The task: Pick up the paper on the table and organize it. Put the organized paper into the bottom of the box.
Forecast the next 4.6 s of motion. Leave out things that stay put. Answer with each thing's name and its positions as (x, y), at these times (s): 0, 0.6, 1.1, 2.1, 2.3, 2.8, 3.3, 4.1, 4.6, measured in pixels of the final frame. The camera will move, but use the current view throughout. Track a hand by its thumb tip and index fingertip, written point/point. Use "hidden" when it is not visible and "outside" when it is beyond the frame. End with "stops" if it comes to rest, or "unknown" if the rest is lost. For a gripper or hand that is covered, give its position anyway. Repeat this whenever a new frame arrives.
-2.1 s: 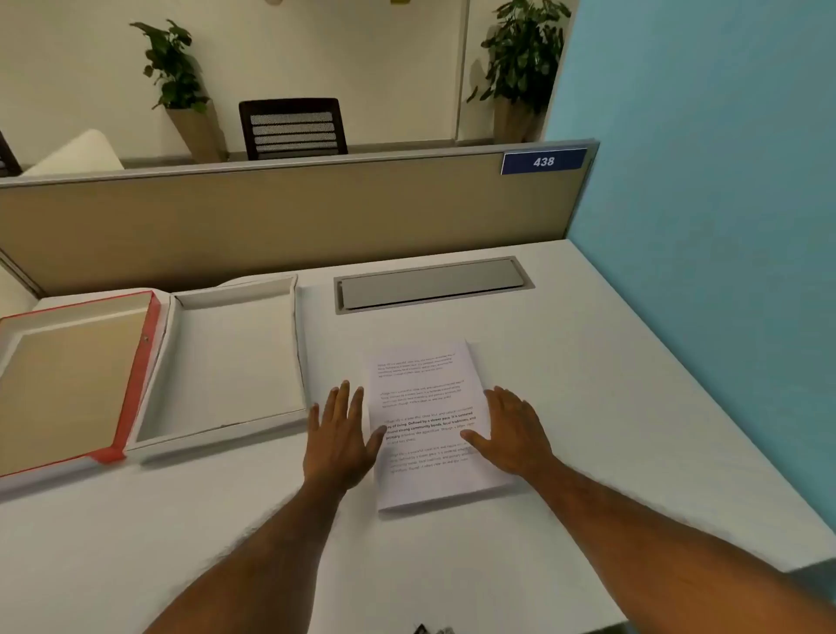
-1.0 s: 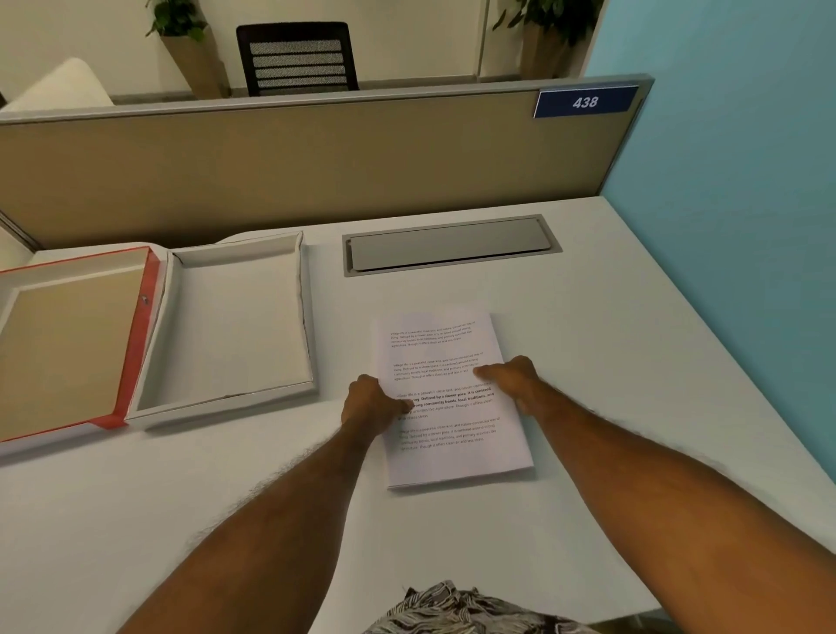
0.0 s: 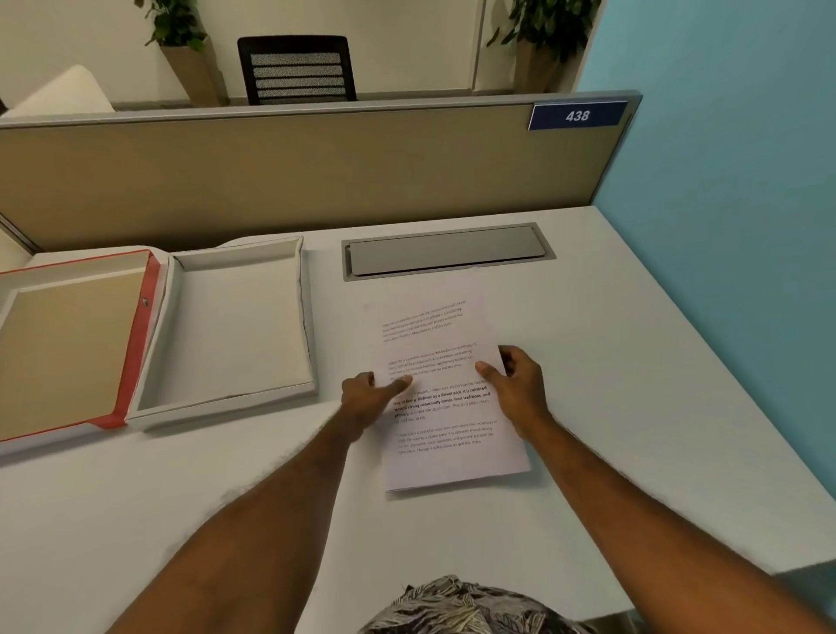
stack of printed paper: (441, 386) (447, 330) (446, 352) (442, 342) (438, 339) (401, 325) (289, 359) (190, 303) (196, 306)
left hand: (414, 376)/(392, 377) (393, 346)/(376, 333) (380, 279)/(379, 290) (386, 349)/(367, 329) (379, 370)/(371, 352) (347, 333)/(340, 339) (250, 348)/(247, 362) (168, 298)/(168, 315) (190, 312)/(184, 324)
right hand: (480, 366)/(489, 354) (493, 344)/(503, 326) (515, 276)/(512, 283) (484, 340)/(502, 318) (480, 353)/(491, 334) (446, 321)/(462, 324) (353, 340)/(365, 346) (263, 292)/(275, 297) (266, 304)/(283, 307)

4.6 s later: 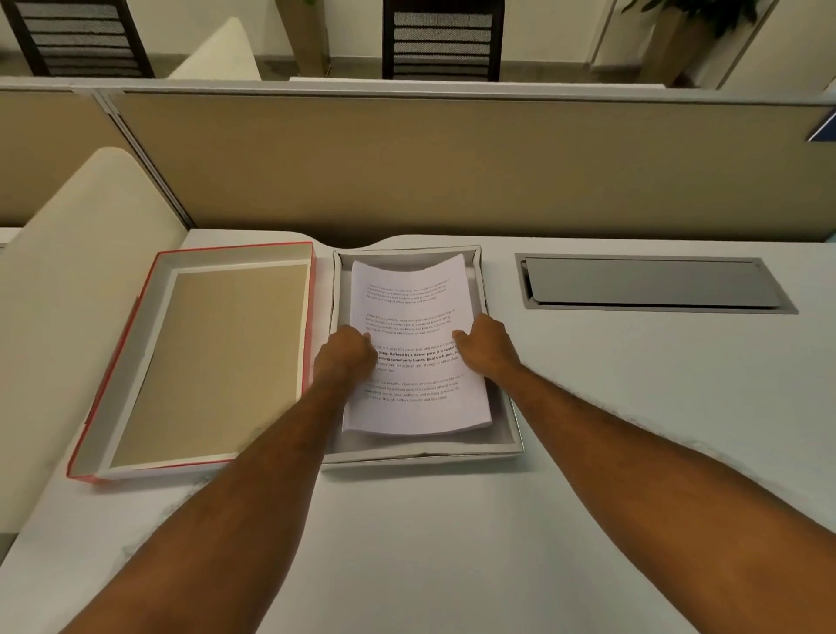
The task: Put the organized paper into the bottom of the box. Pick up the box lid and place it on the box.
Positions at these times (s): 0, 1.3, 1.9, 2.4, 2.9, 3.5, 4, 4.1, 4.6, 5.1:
stack of printed paper: (414, 346) (378, 415) (378, 415) (378, 415) (378, 415) (378, 415) (378, 415) (378, 415) (378, 415) hidden
orange-edged box lid: (206, 356) (206, 356) (218, 351) (179, 334) (262, 302) (305, 311) (335, 309) (354, 299) (396, 291) (409, 328)
left hand: (374, 334)/(360, 343) (223, 429)/(164, 403) (207, 449)/(134, 490) (226, 440)/(196, 433) (233, 465)/(185, 431) (188, 460)/(189, 433) (226, 392)/(248, 380) (238, 373)/(258, 360) (275, 329)/(297, 319) (312, 393)/(306, 367)
right hand: (455, 334)/(468, 337) (273, 439)/(292, 383) (271, 448)/(276, 457) (232, 454)/(235, 444) (223, 230)/(261, 246) (274, 279)/(319, 266) (390, 283)/(401, 261) (421, 281)/(421, 263) (482, 295)/(472, 294) (492, 353)/(487, 331)

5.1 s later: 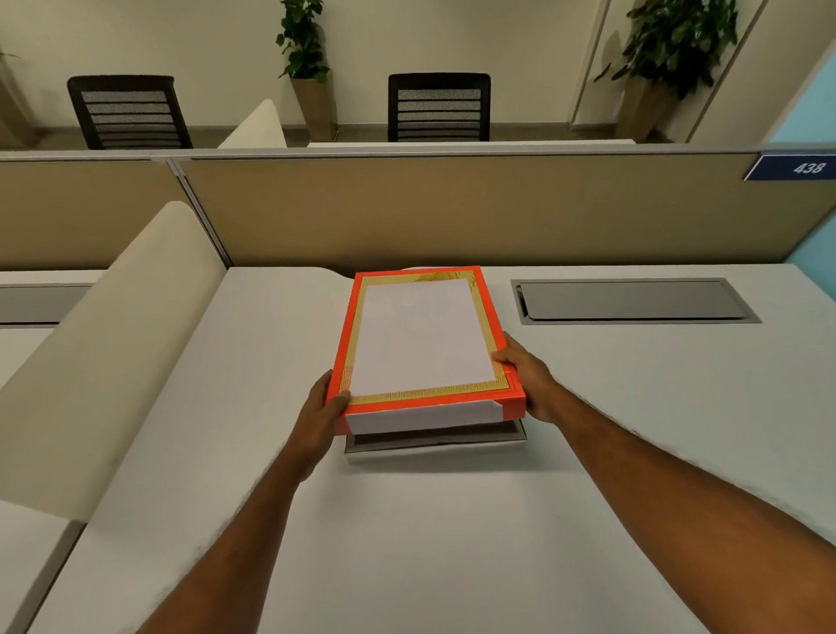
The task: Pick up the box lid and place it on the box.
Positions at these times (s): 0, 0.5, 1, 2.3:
orange-edged box lid: (422, 342) (426, 356) (428, 361) (430, 366)
left hand: (345, 389)/(338, 370) (366, 421)/(348, 394) (374, 434)/(356, 400) (409, 330)/(392, 311)
right hand: (494, 352)/(489, 336) (489, 400)/(504, 366) (486, 419)/(506, 378) (453, 331)/(471, 307)

